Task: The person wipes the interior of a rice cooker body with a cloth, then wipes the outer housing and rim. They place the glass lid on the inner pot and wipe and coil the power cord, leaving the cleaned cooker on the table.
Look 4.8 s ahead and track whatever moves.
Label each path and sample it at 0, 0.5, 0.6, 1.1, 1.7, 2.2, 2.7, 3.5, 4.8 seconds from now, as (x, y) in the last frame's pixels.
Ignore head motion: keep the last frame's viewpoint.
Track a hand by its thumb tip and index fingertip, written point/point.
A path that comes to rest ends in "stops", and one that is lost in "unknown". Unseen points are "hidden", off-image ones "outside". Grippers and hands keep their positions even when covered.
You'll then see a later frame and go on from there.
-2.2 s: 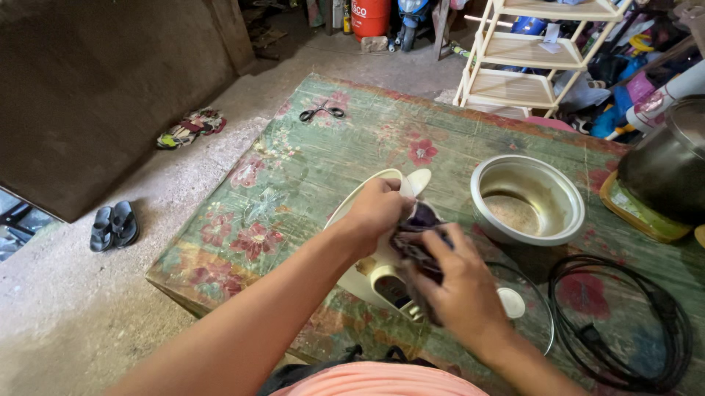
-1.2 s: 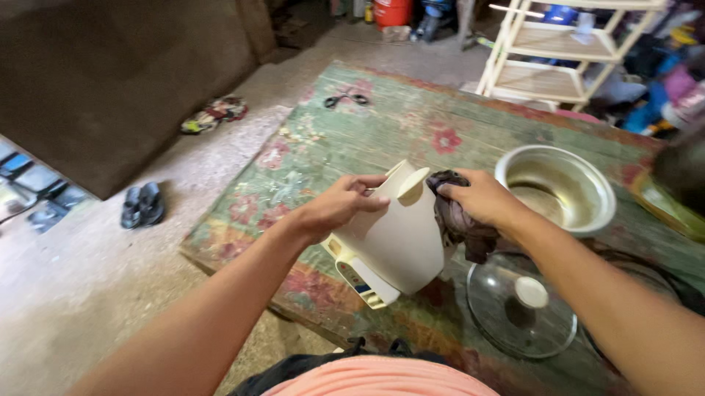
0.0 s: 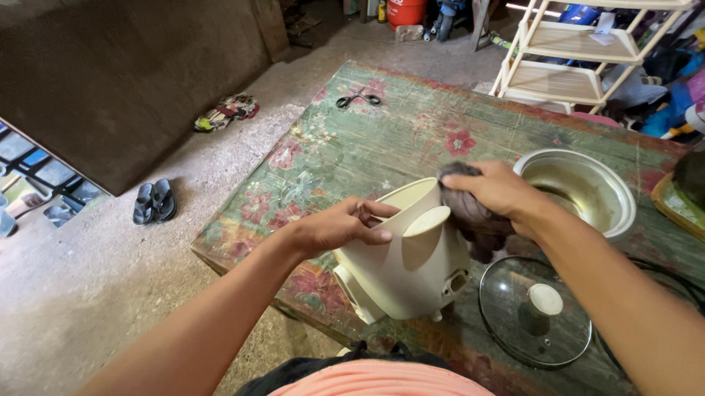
cream rice cooker body: (404, 253) (408, 254) (409, 253) (409, 243) (432, 230) (445, 224) (443, 217) (446, 218) (439, 215)
dark purple-grey cloth: (474, 212) (480, 215) (478, 215) (460, 244) (495, 264) (510, 263) (498, 243) (513, 272) (524, 248)
left hand: (391, 242)/(412, 218) (403, 235)/(422, 214) (403, 232)/(421, 211) (425, 210)/(434, 196) (497, 204)/(497, 192) (489, 233)/(479, 253) (476, 235)/(472, 240) (474, 234)/(469, 239) (454, 210)/(457, 210)
right hand: (451, 183)/(447, 189) (459, 182)/(454, 187) (465, 185)/(460, 186) (457, 222)/(475, 213) (492, 252)/(511, 239) (513, 236)/(534, 217) (491, 240)/(508, 222) (515, 249)/(520, 228) (525, 213)/(522, 202)

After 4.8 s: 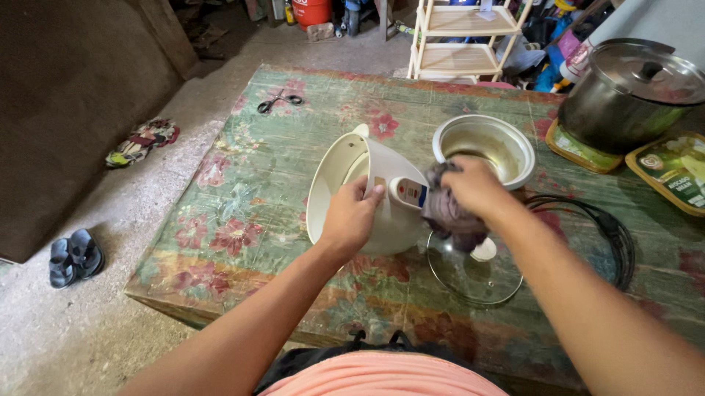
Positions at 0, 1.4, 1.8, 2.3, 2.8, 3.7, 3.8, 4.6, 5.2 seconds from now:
cream rice cooker body: (369, 195) (341, 220) (337, 222) (336, 220) (335, 216) (346, 198) (346, 197) (343, 196) (338, 195)
dark purple-grey cloth: (449, 209) (388, 196) (381, 202) (370, 194) (368, 195) (402, 187) (402, 185) (402, 197) (358, 159)
left hand: (380, 187)/(384, 187) (353, 166)/(366, 172) (347, 158)/(355, 173) (336, 156)/(347, 162) (341, 151)/(353, 159) (385, 186)/(392, 184) (385, 183)/(389, 183) (347, 169)/(359, 165) (336, 156)/(345, 156)
right hand: (443, 177)/(439, 169) (378, 176)/(403, 170) (380, 197)/(394, 173) (367, 187)/(378, 170) (367, 187)/(377, 173) (399, 166)/(421, 149) (400, 161)/(421, 146) (398, 176)/(417, 157) (349, 140)/(363, 123)

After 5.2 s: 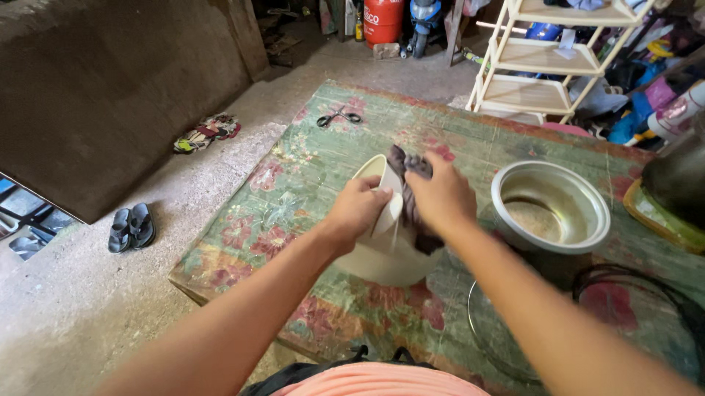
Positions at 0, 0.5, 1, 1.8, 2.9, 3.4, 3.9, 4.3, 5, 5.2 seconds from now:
cream rice cooker body: (386, 229) (387, 220) (384, 222) (399, 229) (398, 218) stops
dark purple-grey cloth: (413, 196) (424, 235) (435, 243) (445, 199) (471, 212) (443, 209) (452, 222) (447, 196) (457, 207) (473, 231)
left hand: (390, 190)/(400, 190) (398, 183)/(407, 185) (392, 190)/(400, 186) (419, 205)/(423, 203) (415, 174)/(424, 177) (421, 174)/(423, 173) (421, 167)/(429, 168) (425, 172)/(428, 173) (431, 174)/(427, 169) (424, 170)/(420, 167)
right hand: (407, 175)/(424, 159) (410, 249)/(421, 226) (437, 220)/(444, 208) (439, 173)/(444, 177) (495, 168)/(489, 173) (432, 187)/(457, 171) (436, 239)/(460, 210) (439, 188)/(452, 169) (441, 214)/(465, 188) (458, 227)/(478, 203)

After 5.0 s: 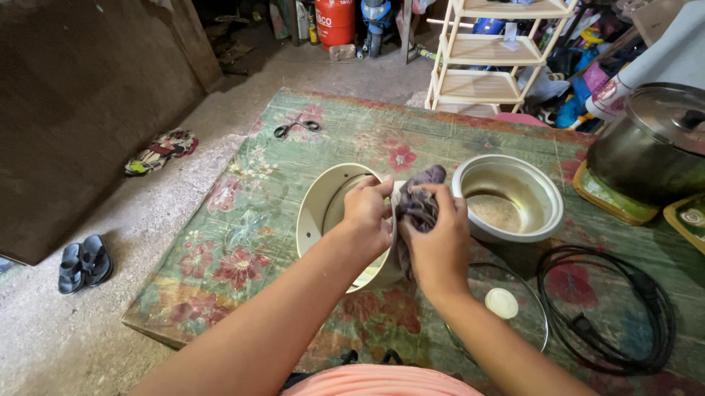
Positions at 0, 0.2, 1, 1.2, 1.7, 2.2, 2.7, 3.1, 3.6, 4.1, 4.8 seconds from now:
cream rice cooker body: (355, 228) (358, 227) (352, 223) (360, 224) (352, 224) (364, 230) (365, 228) (362, 223) (353, 220) (346, 242) (355, 232)
dark purple-grey cloth: (416, 211) (434, 235) (405, 228) (426, 249) (404, 233) (402, 193) (431, 223) (410, 259) (413, 245) (408, 233) (420, 236)
left hand: (391, 178)/(387, 173) (384, 175)/(380, 171) (375, 174)/(379, 170) (372, 175)/(380, 173) (362, 177)/(369, 177) (365, 179)/(375, 179) (378, 177)/(386, 178) (388, 175)/(401, 186) (389, 217)/(388, 212) (382, 204)/(370, 205) (383, 182)/(381, 192)
right hand: (402, 220)/(423, 191) (419, 232)/(436, 206) (397, 240)/(417, 213) (428, 229)/(434, 213) (410, 231)/(417, 211) (390, 172)/(385, 163) (426, 201)/(428, 193) (415, 236)/(432, 222) (415, 220)/(431, 206) (406, 208)/(410, 204) (416, 208)/(425, 194)

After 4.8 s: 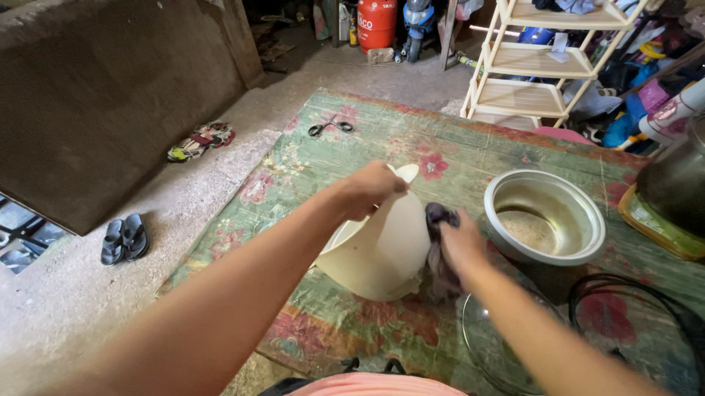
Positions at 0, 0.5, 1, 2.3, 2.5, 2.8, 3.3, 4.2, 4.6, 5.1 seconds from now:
cream rice cooker body: (374, 236) (374, 233) (370, 232) (390, 235) (383, 234) (380, 231) (378, 228) (375, 227) (373, 225) (391, 228)
dark purple-grey cloth: (441, 246) (437, 255) (415, 249) (453, 253) (431, 256) (433, 285) (426, 252) (437, 264) (407, 280) (427, 298)
left hand: (407, 188)/(403, 198) (408, 186)/(404, 195) (403, 187)/(399, 195) (410, 242)/(422, 227) (410, 240)/(424, 227) (411, 231)/(423, 219) (413, 227)/(427, 217) (417, 225)/(424, 210) (420, 224)/(431, 211) (447, 238)/(450, 222)
right hand: (439, 217)/(449, 204) (437, 239)/(448, 222) (413, 252)/(428, 236) (462, 220)/(481, 204) (438, 226)/(462, 216) (441, 266)/(452, 253) (423, 241)/(449, 227) (449, 235)/(472, 225) (415, 266)/(443, 255) (436, 278)/(450, 272)

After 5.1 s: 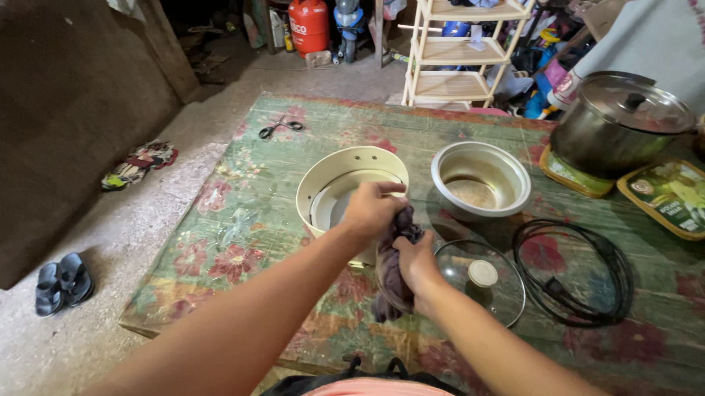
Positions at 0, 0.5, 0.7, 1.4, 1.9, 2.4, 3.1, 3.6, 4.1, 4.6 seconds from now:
cream rice cooker body: (352, 205) (369, 212) (372, 212) (364, 215) (375, 209) (377, 205) (378, 208) (379, 207) (380, 210) (379, 213)
dark purple-grey cloth: (394, 262) (421, 284) (429, 277) (418, 193) (424, 217) (411, 173) (434, 162) (387, 159) (430, 182) (444, 255)
left hand: (402, 204)/(402, 191) (429, 224)/(427, 211) (408, 210)/(408, 204) (333, 166)/(337, 157) (335, 162)/(340, 159) (333, 161)/(337, 157) (336, 163)/(338, 162) (334, 164)/(337, 164) (337, 162)/(343, 160) (336, 166)/(338, 164)
right hand: (399, 242)/(410, 236) (423, 257)/(425, 248) (438, 251)/(442, 243) (412, 190)/(423, 168) (421, 215)/(429, 197) (410, 169)/(409, 149) (433, 140)/(429, 137) (355, 151)/(359, 137) (419, 157)/(428, 165) (433, 224)/(444, 221)

